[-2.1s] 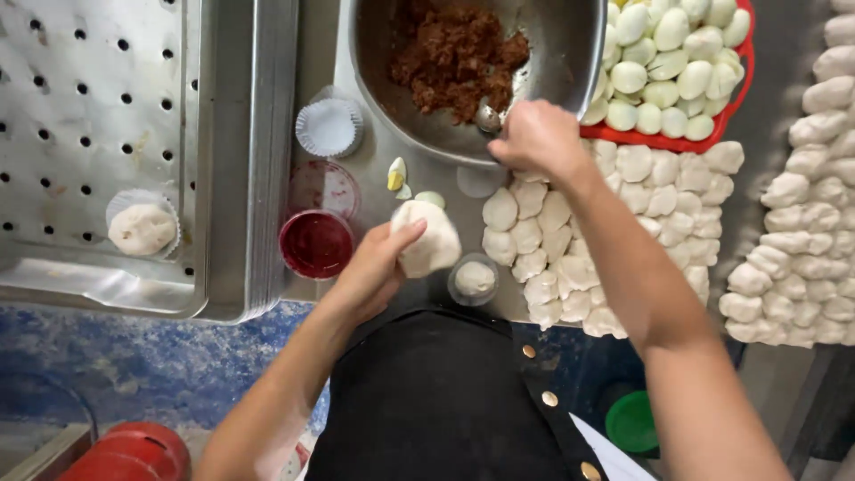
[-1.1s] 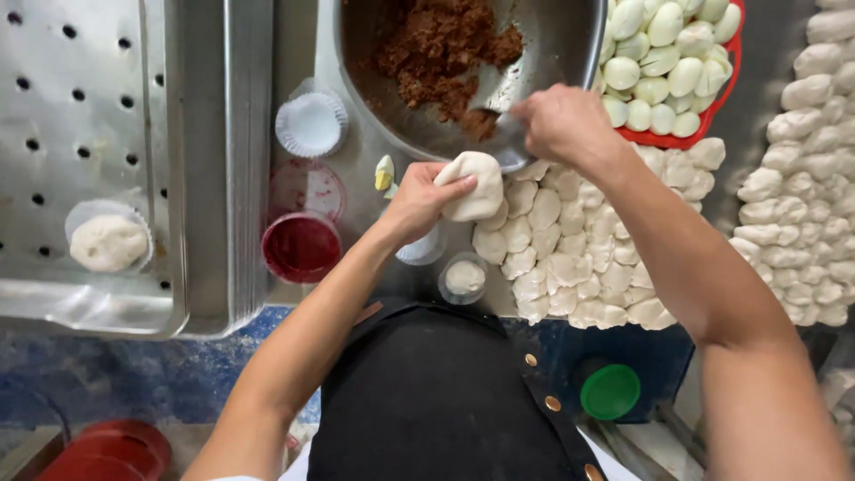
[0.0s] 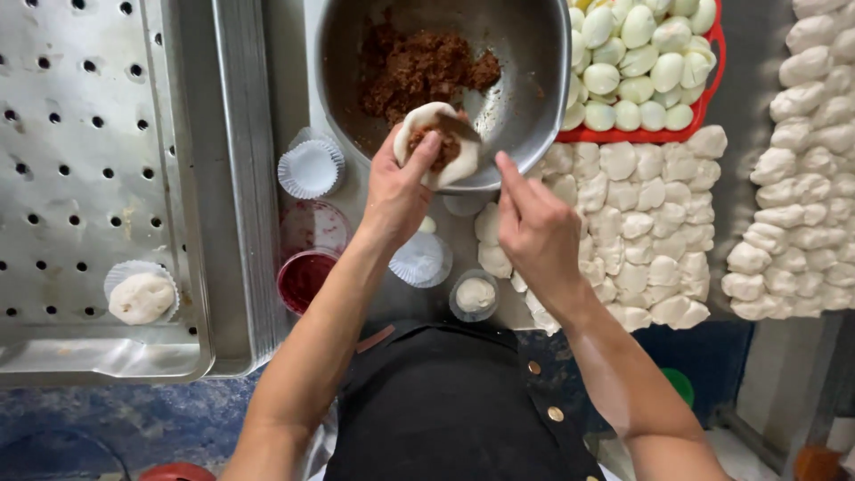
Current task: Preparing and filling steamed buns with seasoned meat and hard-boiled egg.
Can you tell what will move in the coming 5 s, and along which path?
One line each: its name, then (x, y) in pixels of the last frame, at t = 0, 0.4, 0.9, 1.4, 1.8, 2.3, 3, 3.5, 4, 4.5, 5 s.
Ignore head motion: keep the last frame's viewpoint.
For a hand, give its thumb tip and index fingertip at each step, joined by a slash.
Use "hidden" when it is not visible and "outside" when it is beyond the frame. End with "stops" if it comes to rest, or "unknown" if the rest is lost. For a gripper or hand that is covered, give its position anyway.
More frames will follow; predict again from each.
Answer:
metal spoon: (476, 138) (486, 143) (494, 150) (486, 155) (482, 183) stops
round white dough wrapper: (437, 144) (432, 146) (429, 160) (402, 187) (348, 254) (375, 264) (419, 288) (428, 320) (434, 302) (444, 348) (446, 343)
hard-boiled egg piece: (426, 224) (426, 224) (426, 224) (426, 224) (426, 224) (430, 225) (429, 293) (433, 323) (442, 316) (445, 350) hidden
left hand: (432, 137)/(439, 117) (431, 144)/(432, 121) (424, 152)/(428, 132) (387, 178)/(402, 165) (321, 241)/(343, 220) (354, 252)/(377, 235) (419, 287)/(434, 266) (431, 342)/(445, 290) (451, 334)/(435, 276) (455, 373)/(454, 311) (459, 356)/(473, 318)
right hand: (504, 195)/(497, 156) (503, 196)/(504, 158) (512, 201)/(507, 168) (505, 187)/(502, 165) (447, 244)/(443, 228) (433, 237)/(432, 217) (442, 311)/(442, 294) (458, 334)/(459, 320) (476, 331)/(479, 311) (489, 372)/(507, 356) (477, 348)/(473, 342)

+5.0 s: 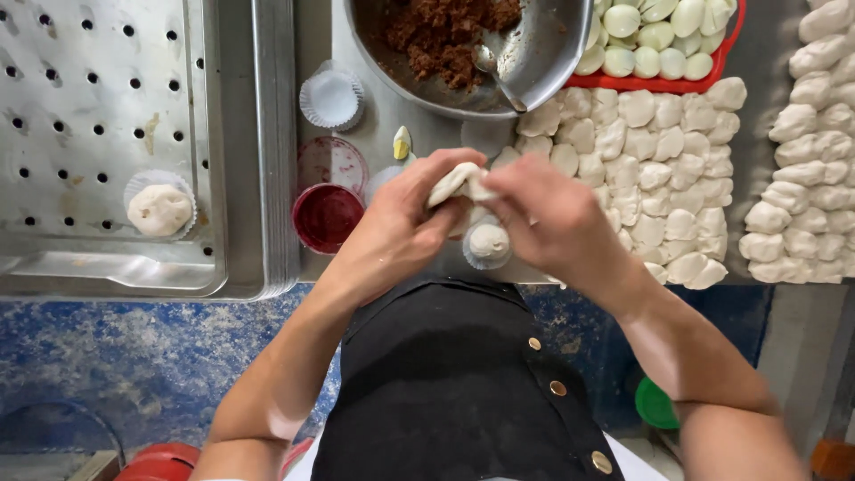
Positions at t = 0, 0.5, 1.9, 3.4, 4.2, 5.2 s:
round white dough wrapper: (458, 188) (464, 181) (453, 165) (463, 170) (548, 212) (455, 167)
translucent paper bun liner: (486, 134) (486, 134) hidden hidden (483, 136) (452, 172)
left hand: (471, 203)/(486, 161) (464, 198)/(471, 119) (431, 196)/(455, 126) (420, 146)/(477, 139) (475, 139)/(474, 151) (422, 169)/(429, 166)
right hand: (488, 201)/(486, 180) (470, 204)/(464, 166) (484, 173)/(494, 154) (485, 173)/(488, 158) (534, 225)/(555, 194) (562, 200)/(584, 179)

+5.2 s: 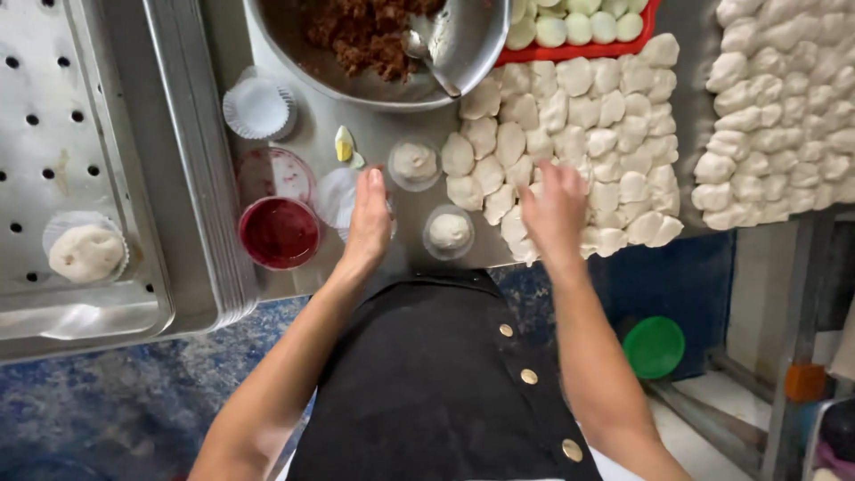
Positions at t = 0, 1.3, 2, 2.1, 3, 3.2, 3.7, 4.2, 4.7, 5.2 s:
metal spoon: (429, 61) (429, 61) (429, 61) (429, 61) (384, 71) (360, 80) (392, 56) (406, 47) (422, 55) (422, 52)
round white dough wrapper: hidden (363, 213) (376, 196) (375, 194) (358, 141) (358, 137) (349, 74) (320, 73) (303, 72) (283, 101)
left hand: (374, 176)/(383, 170) (296, 145)/(398, 67) (356, 165)/(397, 166) (347, 168)/(387, 171) (353, 126)/(371, 124) (352, 126)/(369, 122) (325, 63)/(361, 58) (324, 71)/(327, 54) (320, 91)/(313, 63) (275, 101)/(288, 84)
right hand: (521, 186)/(540, 160) (425, 186)/(424, 52) (392, 224)/(385, 170) (419, 169)/(402, 156) (396, 75)/(398, 72) (379, 81)/(378, 77) (420, 75)/(414, 68) (437, 66)/(430, 56) (453, 71)/(440, 67) (445, 60)/(441, 62)

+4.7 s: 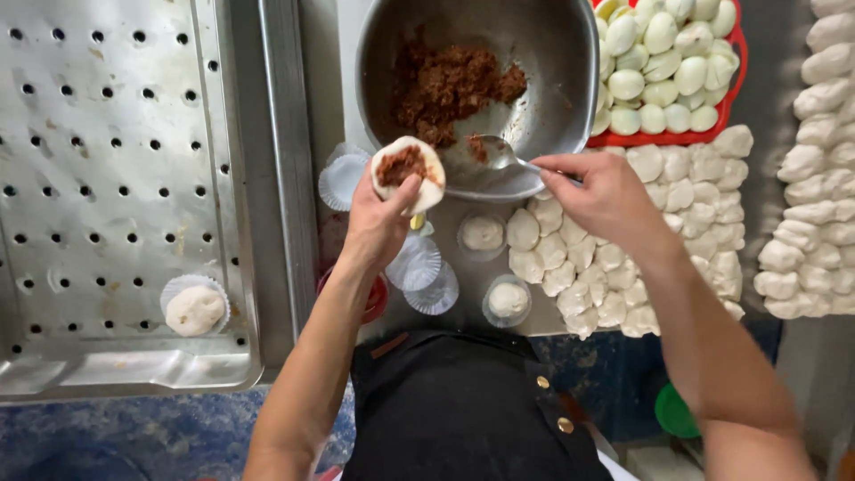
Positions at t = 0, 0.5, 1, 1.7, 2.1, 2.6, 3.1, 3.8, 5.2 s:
metal spoon: (516, 160) (505, 137) (454, 162) (470, 168) (479, 167) (474, 184) (486, 169) (489, 168) (489, 132)
round white dough wrapper: (407, 175) (387, 200) (395, 204) (415, 161) (428, 176) (423, 174) (423, 172) (419, 182) (385, 232)
left hand: (414, 181)/(408, 152) (373, 190)/(382, 168) (392, 199)/(395, 179) (411, 150)/(414, 135) (414, 157)/(424, 144) (421, 160)/(421, 145) (419, 159)/(416, 143) (418, 168)/(416, 149) (362, 219)/(385, 198)
right hand: (545, 180)/(530, 171) (526, 147)/(520, 146) (482, 168)/(477, 168) (502, 218)/(498, 183) (505, 214)/(501, 179) (495, 231)/(495, 195) (507, 216)/(506, 180) (509, 211)/(506, 178) (517, 127)/(517, 119)

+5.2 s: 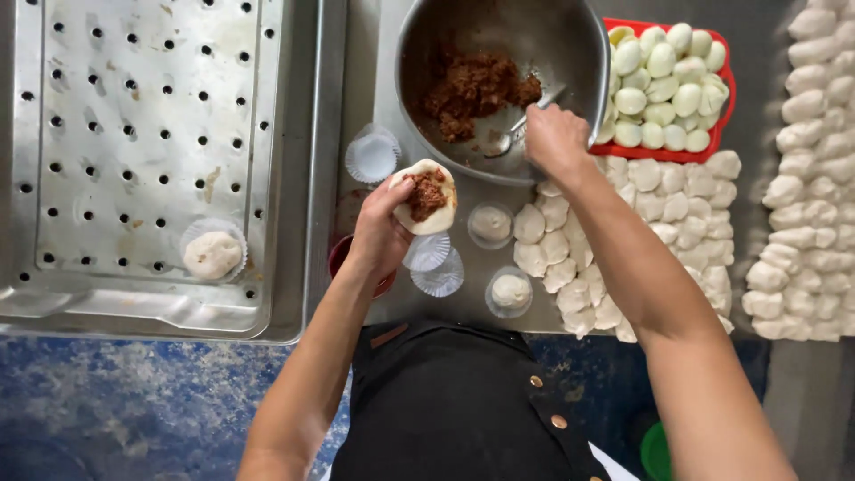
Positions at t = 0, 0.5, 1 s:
metal spoon: (514, 131) (511, 130) (486, 151)
round white dough wrapper: (423, 196) (445, 167) (450, 150)
left hand: (405, 179)/(425, 166) (436, 150)/(449, 144) (450, 133)/(452, 126)
right hand: (540, 129)/(539, 124) (528, 116)/(529, 116) (509, 166)/(502, 150)

